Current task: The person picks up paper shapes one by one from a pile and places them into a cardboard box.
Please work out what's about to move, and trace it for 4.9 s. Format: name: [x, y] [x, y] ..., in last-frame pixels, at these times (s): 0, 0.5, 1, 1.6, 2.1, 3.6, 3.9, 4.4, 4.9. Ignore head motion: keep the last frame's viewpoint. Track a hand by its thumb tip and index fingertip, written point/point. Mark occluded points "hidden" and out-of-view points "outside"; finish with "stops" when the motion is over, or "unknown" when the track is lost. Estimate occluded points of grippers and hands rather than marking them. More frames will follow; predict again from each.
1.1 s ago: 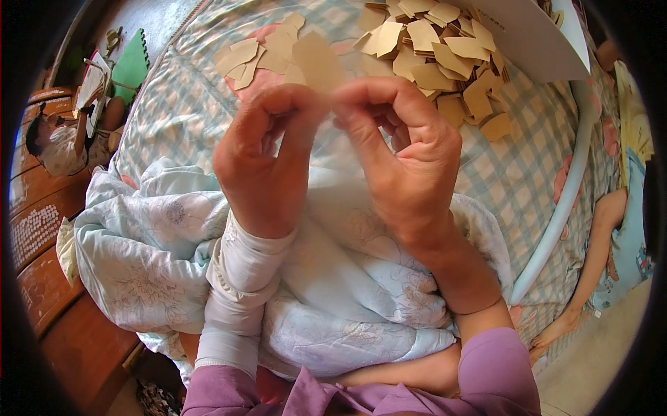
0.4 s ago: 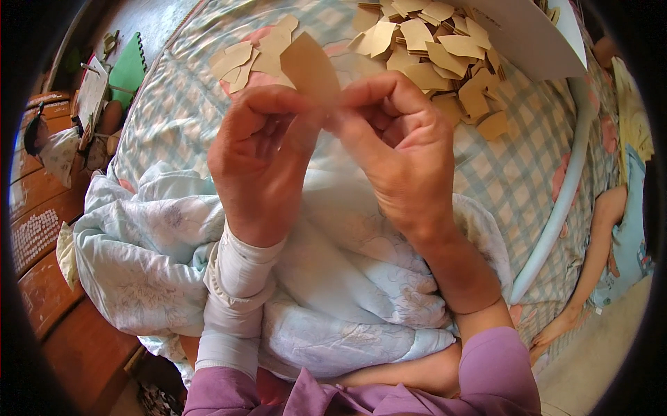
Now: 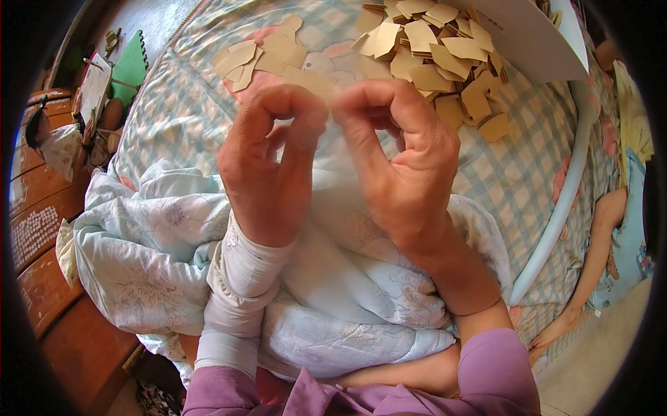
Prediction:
tan paper shape: [311, 83] [326, 86] [498, 25] hidden hidden hidden hidden hidden hidden
tan paper shape: hidden hidden [308, 86] [333, 92] [317, 66] [314, 67] [311, 84] [328, 76] [470, 47]
left hand: [310, 115]/[306, 106] [310, 114]/[308, 107] [304, 120]/[308, 91] [298, 100]/[299, 97] [316, 115]/[312, 95] [315, 116]/[311, 101] [314, 117]/[310, 103] [316, 113]/[310, 100] [290, 93]/[272, 74]
right hand: [344, 114]/[348, 102] [346, 109]/[350, 98] [502, 54]/[505, 35] [348, 96]/[349, 87] [343, 110]/[343, 99] [344, 106]/[347, 101] [345, 110]/[346, 101] [346, 112]/[349, 95] [464, 54]/[459, 38]

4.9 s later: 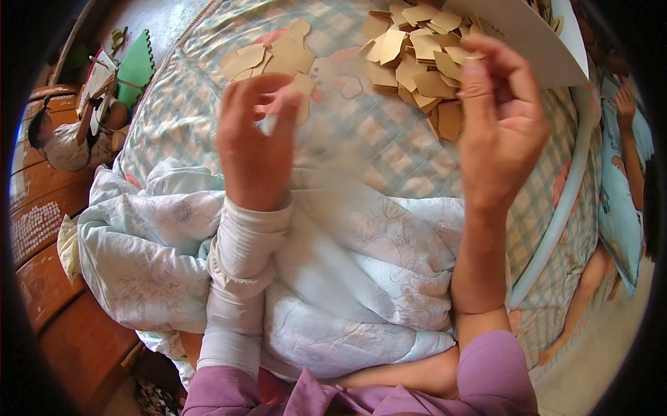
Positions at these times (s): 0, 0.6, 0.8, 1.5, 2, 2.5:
tan paper shape: [300, 92] [333, 105] [344, 116] [319, 66] [318, 79] [322, 71]
left hand: [299, 96]/[282, 77] [318, 104]/[316, 97] [322, 116]/[318, 96] [328, 115]/[320, 100] [317, 118]/[312, 106] [326, 120]/[321, 103]
right hand: [466, 61]/[462, 46] [378, 87]/[355, 96] [366, 90]/[345, 101] [351, 110]/[347, 94] [349, 109]/[353, 104] [349, 112]/[352, 101]

